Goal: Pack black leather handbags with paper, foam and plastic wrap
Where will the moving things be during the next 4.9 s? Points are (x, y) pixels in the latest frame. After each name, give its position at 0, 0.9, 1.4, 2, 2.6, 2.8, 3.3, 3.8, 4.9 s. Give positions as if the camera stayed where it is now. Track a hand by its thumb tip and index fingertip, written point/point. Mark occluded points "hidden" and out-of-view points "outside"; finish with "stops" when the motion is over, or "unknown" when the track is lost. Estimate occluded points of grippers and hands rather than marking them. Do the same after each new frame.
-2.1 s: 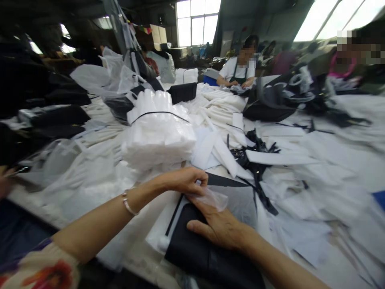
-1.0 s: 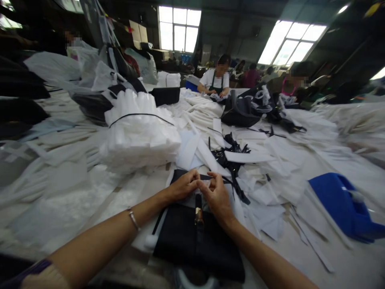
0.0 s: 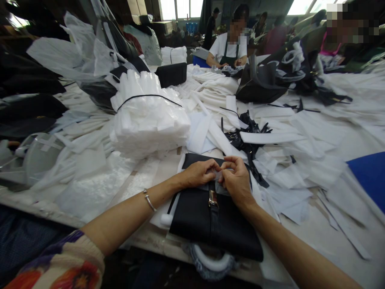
translucent wrapping paper band: (218, 180) (228, 180) (232, 177) (231, 181) stops
white foam padding strip: (259, 199) (259, 199) (259, 199) (259, 199) (274, 215) (267, 208) (262, 218) (265, 219) (261, 214)
left hand: (214, 176)/(218, 172) (218, 181)/(232, 178) (222, 184)/(231, 180) (232, 191)/(248, 180) (234, 197)/(250, 184) unknown
right hand: (222, 172)/(225, 160) (326, 206)/(314, 200) (220, 203)/(221, 184) (292, 230)/(294, 237) (252, 205)/(249, 203) (247, 194)/(248, 185) (247, 211)/(239, 192) (249, 201)/(249, 179) (242, 165)/(243, 168)

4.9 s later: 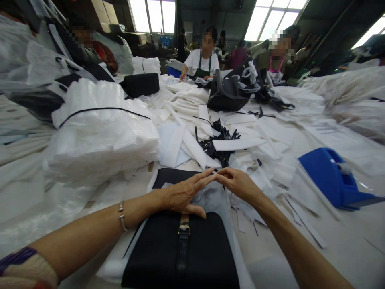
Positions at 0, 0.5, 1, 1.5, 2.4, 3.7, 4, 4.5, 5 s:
translucent wrapping paper band: (205, 196) (207, 197) (205, 197) (209, 201) (204, 196) (213, 201) (214, 199) (222, 200) (225, 200)
white foam padding strip: (233, 233) (237, 244) stops
loose translucent paper sheet: (274, 273) (274, 273) (274, 273) outside (262, 141) stops
left hand: (205, 222)/(217, 176) (207, 218)/(222, 204) stops
right hand: (215, 176)/(216, 179) (245, 184)/(247, 196) (246, 187)/(251, 193) outside (281, 143)/(302, 130) (239, 192)/(243, 192) (242, 184)/(248, 188) (277, 177)/(268, 179) (298, 181)/(300, 197)

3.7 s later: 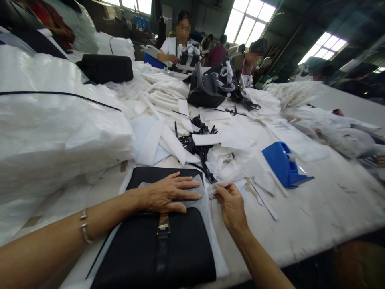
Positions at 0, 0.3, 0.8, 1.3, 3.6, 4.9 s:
translucent wrapping paper band: (192, 196) (193, 194) (201, 195) (204, 194) (199, 192) (198, 194)
right hand: (216, 185)/(219, 184) (219, 177)/(224, 180) (247, 168)/(240, 170) (262, 171)/(263, 184) (260, 214)/(268, 221) (238, 173)/(240, 178)

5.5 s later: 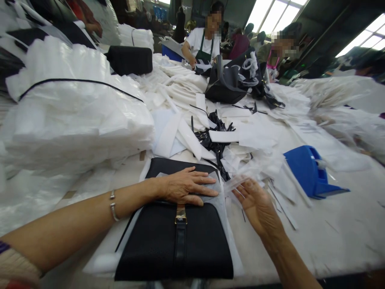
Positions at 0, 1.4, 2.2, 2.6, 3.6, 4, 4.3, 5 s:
translucent wrapping paper band: (211, 189) (183, 189) (183, 185) (175, 186) (182, 188) (177, 185) (177, 186) (178, 189)
left hand: (202, 207)/(217, 196) (192, 165)/(194, 174) (184, 153)/(176, 171) (178, 168)/(171, 174) (178, 188)/(184, 170) (166, 171)/(173, 161) (165, 183)/(162, 177) (158, 179)/(163, 180)
right hand: (246, 181)/(245, 178) (190, 191)/(196, 167) (178, 202)/(182, 179) (177, 204)/(182, 181) (177, 210)/(180, 180) (185, 198)/(177, 190) (186, 201)/(176, 191) (186, 202)/(177, 191)

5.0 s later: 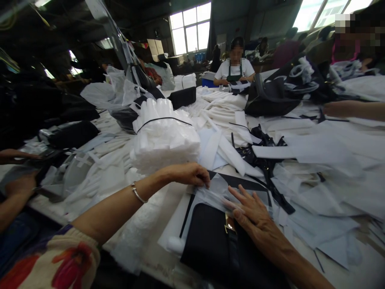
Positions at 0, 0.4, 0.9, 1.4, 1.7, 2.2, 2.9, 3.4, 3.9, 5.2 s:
translucent wrapping paper band: (223, 197) (222, 195) (223, 195) (225, 196) (224, 198) (226, 196) (229, 198) (227, 197) (229, 198) (236, 202)
left hand: (205, 184)/(209, 186) (208, 188)/(201, 184) (207, 171)/(206, 169) (216, 185)/(215, 185) (211, 189)/(210, 190) (208, 186)/(207, 191) (222, 191)/(224, 190) (218, 190)/(215, 191) (225, 196)/(210, 195) (237, 242)/(237, 214)

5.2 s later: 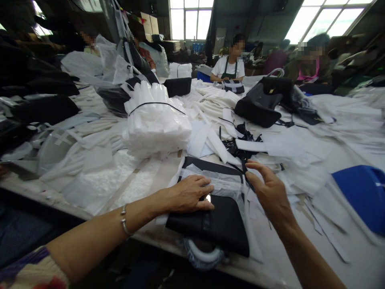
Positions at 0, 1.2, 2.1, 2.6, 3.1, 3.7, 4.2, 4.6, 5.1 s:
piece of clear tape: hidden hidden hidden hidden (288, 186) (216, 184) (217, 182) (219, 185) hidden
left hand: (214, 209)/(217, 191) (214, 211)/(216, 185) (206, 199)/(215, 184) (206, 201)/(214, 184) (213, 210)/(216, 186) (215, 210)/(214, 185) (215, 210)/(213, 186) (214, 210)/(214, 186) (181, 168)/(178, 171)
right hand: (244, 174)/(241, 166) (221, 181)/(221, 187) outside unknown

